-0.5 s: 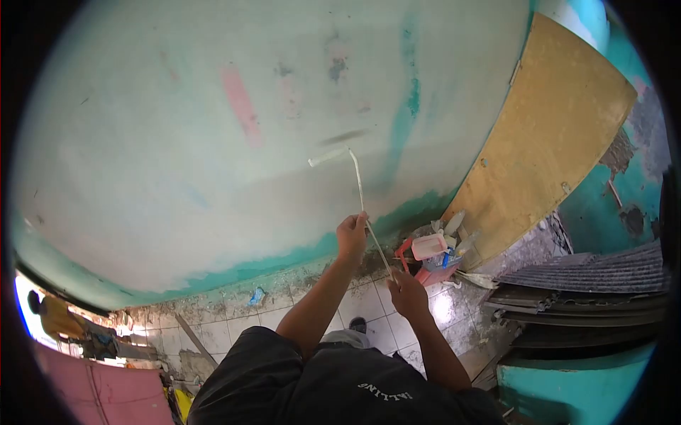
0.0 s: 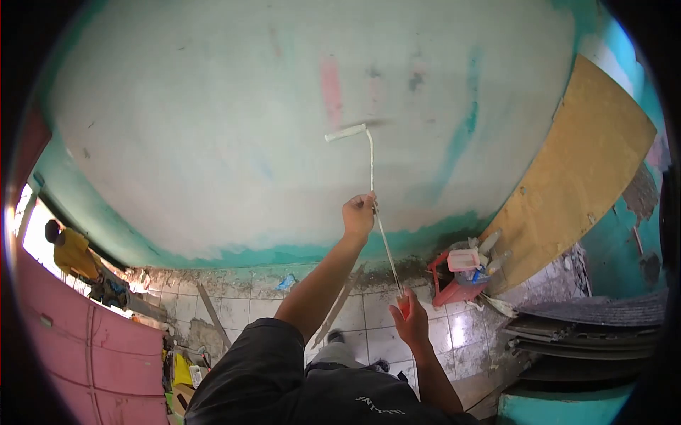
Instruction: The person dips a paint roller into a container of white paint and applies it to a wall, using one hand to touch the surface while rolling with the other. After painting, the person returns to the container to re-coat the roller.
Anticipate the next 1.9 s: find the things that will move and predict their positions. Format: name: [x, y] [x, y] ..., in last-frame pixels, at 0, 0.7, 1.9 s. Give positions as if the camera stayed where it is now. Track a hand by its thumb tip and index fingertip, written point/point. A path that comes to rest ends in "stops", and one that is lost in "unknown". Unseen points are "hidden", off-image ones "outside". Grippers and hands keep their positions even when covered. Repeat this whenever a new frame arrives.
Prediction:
long-handled paint roller with orange grip: [372, 186] [266, 160] [172, 86]
left hand: [372, 192]/[376, 200] [232, 168]/[236, 167] [143, 117]/[135, 108]
right hand: [392, 306]/[406, 286] [272, 264]/[285, 247] [179, 155]/[186, 138]

